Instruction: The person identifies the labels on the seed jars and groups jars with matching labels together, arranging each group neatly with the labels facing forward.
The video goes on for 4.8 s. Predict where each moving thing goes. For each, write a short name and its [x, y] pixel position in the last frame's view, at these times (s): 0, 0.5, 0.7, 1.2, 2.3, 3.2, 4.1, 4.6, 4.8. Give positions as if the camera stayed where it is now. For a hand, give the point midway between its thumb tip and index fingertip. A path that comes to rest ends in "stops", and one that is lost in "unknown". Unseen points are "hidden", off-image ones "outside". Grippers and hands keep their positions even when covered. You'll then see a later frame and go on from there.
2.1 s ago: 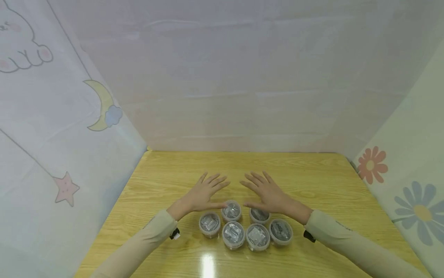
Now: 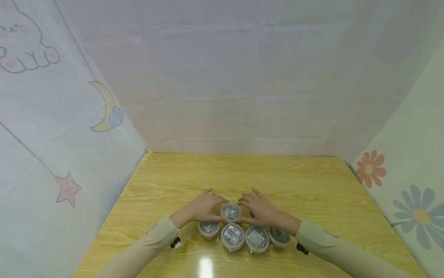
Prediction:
clear seed jar with red label: [231, 212] [231, 211] [230, 210] [229, 205] [230, 199] [230, 196] [235, 192] stops
left hand: [233, 212] [232, 211] [232, 210] [232, 205] [232, 197] [232, 194] [238, 190] stops
right hand: [242, 215] [241, 213] [241, 211] [241, 206] [239, 198] [238, 195] [244, 190] stops

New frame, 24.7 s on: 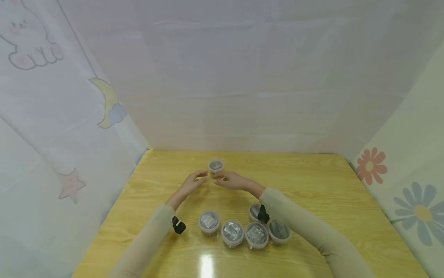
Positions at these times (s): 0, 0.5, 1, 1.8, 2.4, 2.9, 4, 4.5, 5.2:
clear lidded seed jar: [210, 223] [210, 223] [210, 223] [210, 223] [207, 222] [207, 222] [208, 216] [211, 212] [216, 206]
left hand: [211, 175] [211, 185] [211, 194] [208, 214] [208, 222] [208, 222] [208, 215] [211, 211] [214, 204]
right hand: [217, 180] [213, 194] [212, 208] [214, 219] [215, 222] [214, 222] [214, 216] [218, 212] [223, 206]

